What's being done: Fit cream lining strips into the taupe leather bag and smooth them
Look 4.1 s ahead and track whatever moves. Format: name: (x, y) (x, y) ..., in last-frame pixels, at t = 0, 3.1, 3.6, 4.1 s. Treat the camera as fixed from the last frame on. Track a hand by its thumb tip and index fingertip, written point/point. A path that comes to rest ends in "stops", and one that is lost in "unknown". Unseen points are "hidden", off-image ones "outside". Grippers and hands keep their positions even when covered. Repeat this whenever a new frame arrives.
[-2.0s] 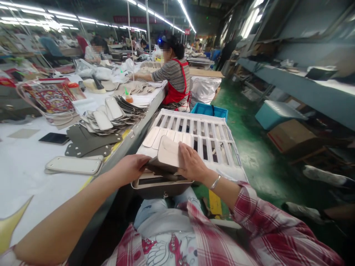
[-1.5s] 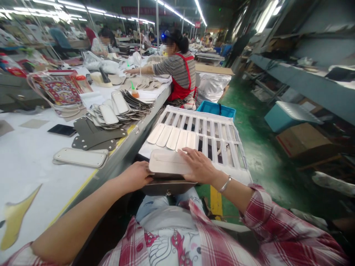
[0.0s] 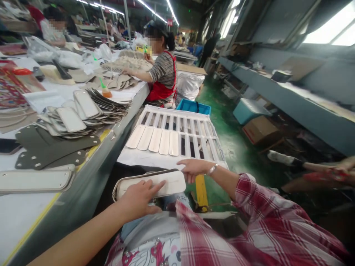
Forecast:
left hand: (159, 210)/(164, 181) (119, 188)/(115, 199) stops

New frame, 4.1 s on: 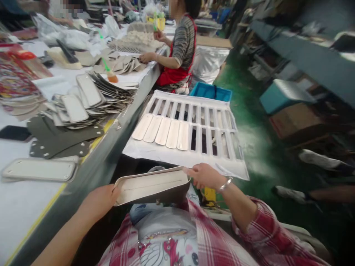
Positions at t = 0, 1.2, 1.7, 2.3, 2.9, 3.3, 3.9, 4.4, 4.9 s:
left hand: (121, 187)/(117, 198) (118, 185)/(115, 198) (119, 186)/(117, 195) (120, 185)/(117, 197) (123, 187)/(114, 195) (120, 181)/(117, 196) (123, 184)/(116, 193) (125, 187)/(115, 197) (169, 202)/(176, 184)
right hand: (191, 170)/(196, 180) (192, 182)/(189, 184) (193, 183)/(190, 181) (191, 182)/(189, 181) (192, 181)/(191, 183) (192, 182)/(191, 183) (191, 181)/(188, 179) (187, 174)/(193, 189) (186, 178)/(191, 186)

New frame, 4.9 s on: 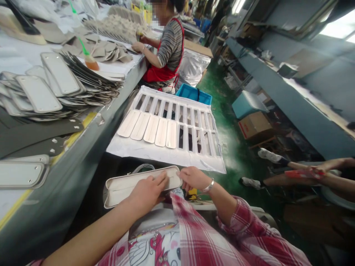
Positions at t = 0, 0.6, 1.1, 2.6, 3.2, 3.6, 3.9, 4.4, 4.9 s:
taupe leather bag: (142, 190) (141, 186) (146, 187) (148, 188) (145, 185) (143, 186) (139, 189) (145, 182) (152, 189)
cream lining strip: (142, 185) (141, 184) (146, 183) (150, 189) (145, 187) (143, 188) (139, 191) (145, 186) (152, 189)
left hand: (163, 199)/(168, 181) (164, 197)/(168, 178) (97, 185)/(99, 186) (157, 179)/(165, 171) (132, 179)/(145, 172) (124, 182)/(139, 173) (106, 188)/(121, 175) (113, 188)/(120, 174) (126, 192)/(132, 184)
right hand: (178, 174)/(182, 181) (174, 174)/(182, 178) (174, 174)/(181, 178) (171, 172)/(172, 171) (160, 173)/(153, 171) (141, 174)/(134, 173) (120, 180)/(120, 178) (147, 173)/(142, 172) (182, 192)/(180, 184)

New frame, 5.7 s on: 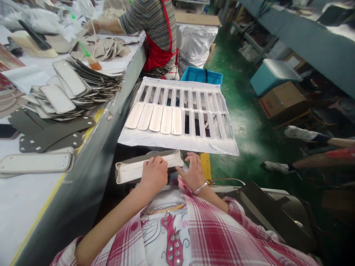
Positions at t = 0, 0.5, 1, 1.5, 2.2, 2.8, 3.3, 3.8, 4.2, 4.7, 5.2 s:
taupe leather bag: (149, 168) (148, 167) (148, 166) (144, 165) (143, 164) (144, 166) (151, 171) (151, 171) (151, 168) (147, 163) (146, 165)
yellow plastic scraper: outside outside outside outside outside outside (59, 201) (134, 170) (195, 158) (185, 153) (184, 151)
left hand: (166, 168)/(165, 170) (163, 167)/(163, 168) (150, 170)/(150, 172) (140, 171)/(139, 168) (122, 173)/(121, 173) (108, 173)/(110, 171) unknown
right hand: (179, 167)/(185, 164) (170, 165)/(168, 178) (162, 165)/(158, 177) unknown

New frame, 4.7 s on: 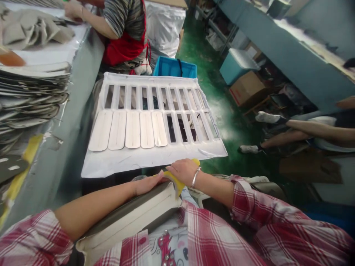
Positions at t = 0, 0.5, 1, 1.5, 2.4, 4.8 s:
taupe leather bag: (129, 218) (129, 221) (129, 223) (133, 225) (138, 222) (129, 232)
cream lining strip: (131, 223) (131, 226) (131, 228) (133, 231) (136, 216) (125, 230)
yellow plastic scraper: (177, 177) (174, 177) (176, 181) (178, 184) (182, 179) (196, 215)
right hand: (167, 168)/(175, 172) (160, 172)/(169, 173) (160, 176)/(169, 177) (160, 179)/(168, 180) (162, 178)/(169, 172) (182, 197)/(185, 198)

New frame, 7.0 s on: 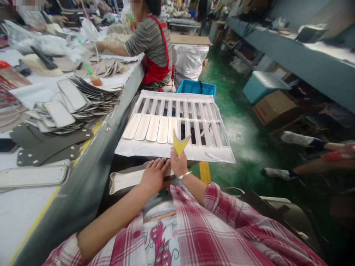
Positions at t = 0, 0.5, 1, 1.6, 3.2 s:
taupe leather bag: (139, 180) (132, 180) (136, 192) (137, 183) hidden
cream lining strip: (138, 179) (130, 178) (137, 185) (136, 179) hidden
yellow plastic scraper: (180, 146) (178, 154) (162, 169) (137, 163) (121, 166)
left hand: (172, 182)/(170, 162) (169, 183)/(168, 163) (125, 188)/(122, 169) (105, 184)/(115, 170) unknown
right hand: (173, 147)/(175, 150) (170, 159)/(171, 163) (154, 168)/(159, 172) (123, 161)/(134, 161) (99, 178)/(115, 174)

